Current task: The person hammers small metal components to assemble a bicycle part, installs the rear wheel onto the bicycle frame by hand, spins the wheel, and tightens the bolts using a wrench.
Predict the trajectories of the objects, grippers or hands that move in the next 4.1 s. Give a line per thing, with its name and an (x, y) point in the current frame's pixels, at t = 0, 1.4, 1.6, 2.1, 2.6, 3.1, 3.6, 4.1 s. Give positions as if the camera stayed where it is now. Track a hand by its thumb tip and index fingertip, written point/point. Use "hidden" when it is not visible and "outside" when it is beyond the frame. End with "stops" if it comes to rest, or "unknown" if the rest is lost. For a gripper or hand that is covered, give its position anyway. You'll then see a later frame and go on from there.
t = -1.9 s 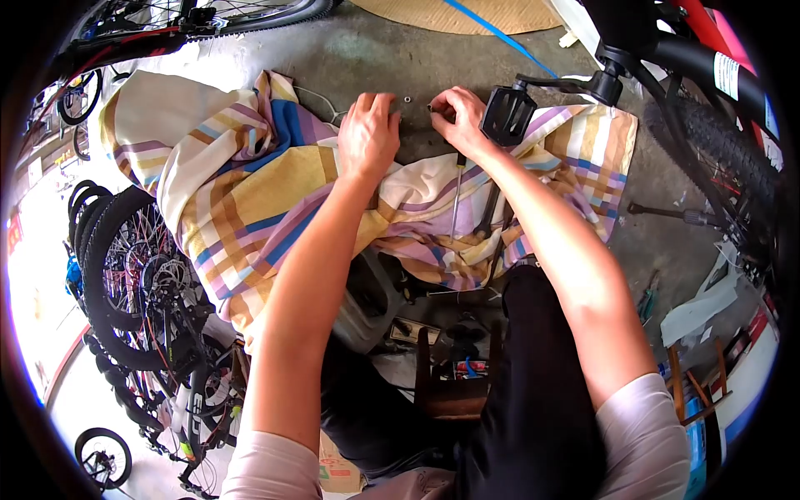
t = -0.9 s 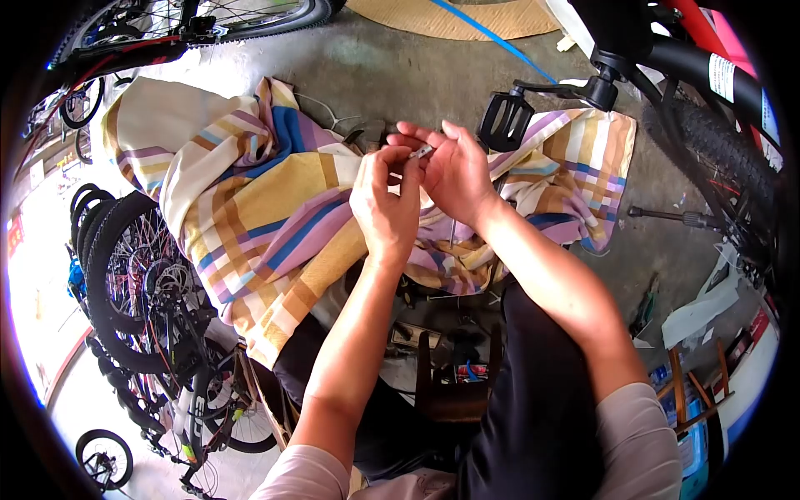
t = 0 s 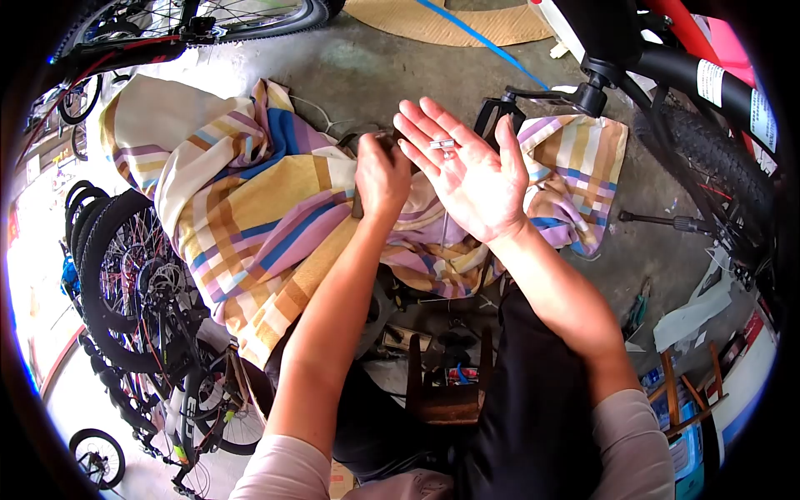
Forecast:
small silver metal sleeve: (441, 145) (440, 143) (440, 142) (414, 136) (410, 113) (407, 97) stops
left hand: (398, 147)/(388, 142) (418, 149)/(410, 134) (383, 134)/(381, 124) (417, 135)/(425, 140) (400, 100)/(396, 91) (403, 96)/(401, 85) (373, 164)/(350, 161) (374, 166)/(355, 162)
right hand: (510, 113)/(422, 101) (440, 146)/(420, 113) (440, 142)/(426, 107) (428, 152)/(406, 102) (424, 120)/(423, 108) (417, 106)/(422, 92) (415, 103)/(412, 88) (414, 107)/(415, 100)

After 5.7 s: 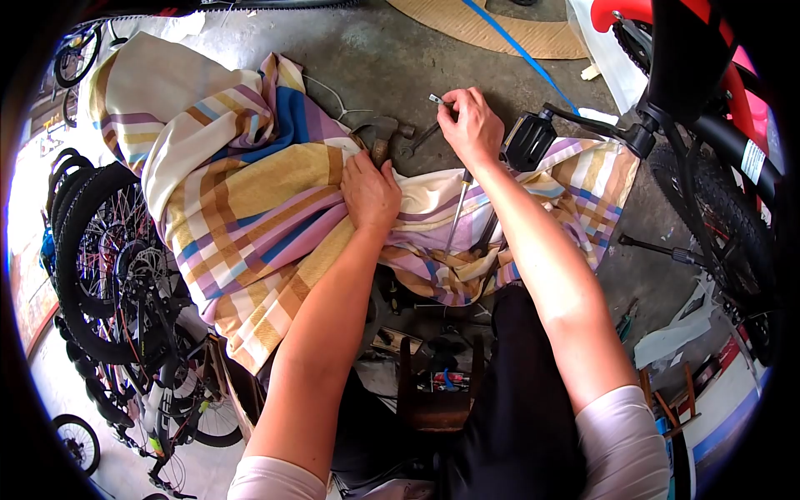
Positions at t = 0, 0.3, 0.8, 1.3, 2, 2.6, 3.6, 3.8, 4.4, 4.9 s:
claw hammer with wooden handle: (379, 152) (379, 153) (379, 153) hidden hidden (380, 153) (382, 129) (399, 125) (404, 126) (396, 137)

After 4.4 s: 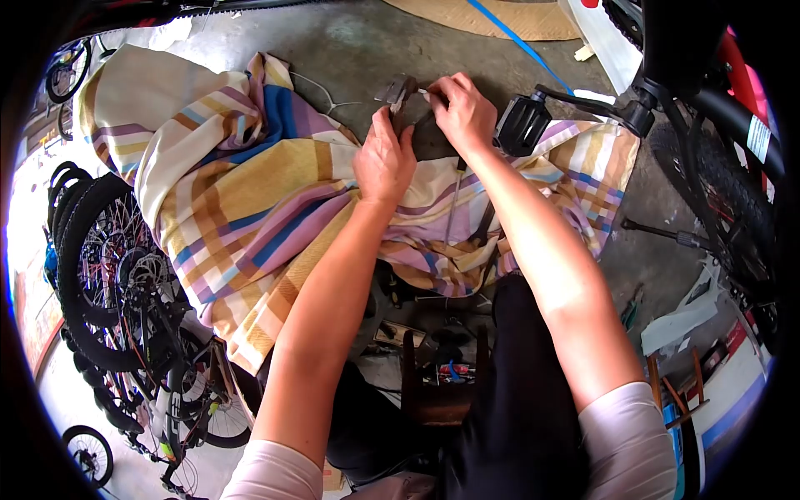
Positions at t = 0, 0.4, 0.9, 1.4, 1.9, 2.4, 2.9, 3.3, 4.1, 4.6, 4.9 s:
claw hammer with wooden handle: (391, 116) (383, 128) (361, 145) (362, 144) (361, 144) (361, 144) (362, 143) (361, 143) (389, 141) (404, 122) (408, 118)
left hand: (408, 128)/(386, 111) (397, 140)/(378, 129) (374, 148)/(374, 156) (374, 147)/(374, 157) (375, 147)/(374, 157) (375, 147)/(374, 158) (375, 148)/(373, 158) (375, 147)/(373, 158) (397, 151)/(378, 132) (412, 134)/(398, 107) (414, 135)/(399, 108)

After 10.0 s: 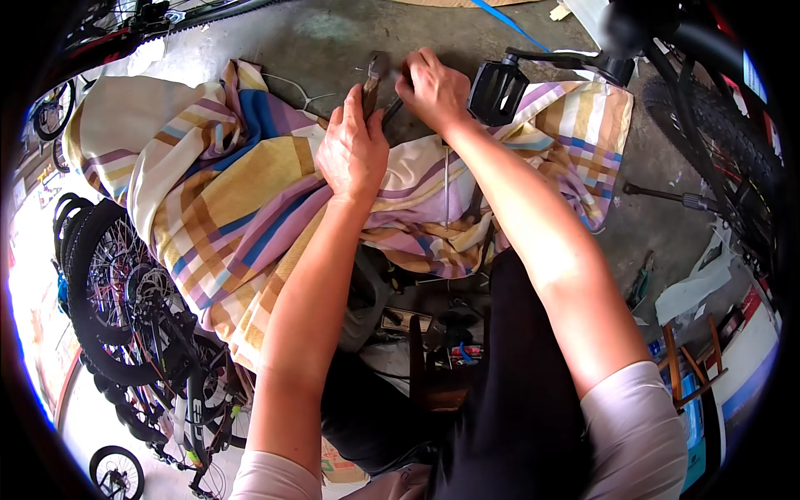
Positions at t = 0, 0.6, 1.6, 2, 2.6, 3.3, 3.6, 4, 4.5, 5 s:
claw hammer with wooden handle: (369, 94) (371, 95) (372, 92) (368, 90) (341, 120) (343, 128) stops
small silver metal sleeve: hidden (395, 70) (394, 74) (391, 71) (386, 72) (386, 72) (385, 72) (390, 74) (459, 173) (510, 152)
left hand: (376, 113)/(358, 88) (378, 115)/(361, 89) (380, 115)/(361, 91) (379, 111)/(358, 88) (351, 129)/(342, 124) (354, 132)/(347, 133) (355, 133)/(349, 136) (356, 136)/(348, 138) (403, 115)/(388, 97) (419, 119)/(415, 119)
right hand: (399, 73)/(406, 70) (398, 73)/(402, 70) (398, 74)/(403, 70) (398, 74)/(404, 70) (405, 68)/(404, 62) (402, 71)/(403, 67) (393, 76)/(399, 68) (395, 78)/(400, 74) (467, 181)/(468, 177) (529, 163)/(520, 164)

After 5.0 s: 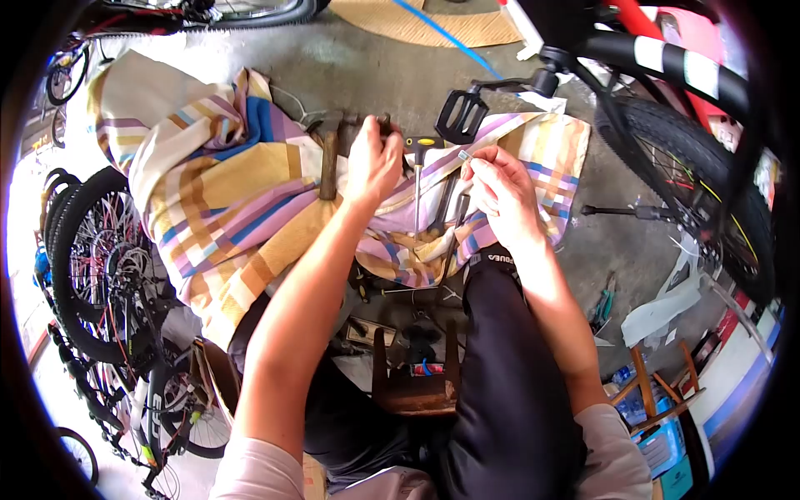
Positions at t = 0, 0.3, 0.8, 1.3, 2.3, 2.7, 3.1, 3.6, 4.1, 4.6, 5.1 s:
small silver metal sleeve: (465, 156) (529, 213) hidden hidden hidden hidden hidden hidden hidden hidden hidden
dark steel wrench: (386, 124) (471, 150) hidden hidden hidden hidden (731, 288) (682, 273) (684, 265) stops
black and red mountain bike: (562, 34) (562, 34) (615, 10) (638, 50) (599, 466) (574, 479) (607, 442) (586, 314) (462, 210) (505, 244) (494, 237)
left hand: (396, 133)/(392, 133) (520, 186)/(511, 187) unknown
right hand: (480, 165)/(473, 166) (549, 217)/(537, 210) unknown

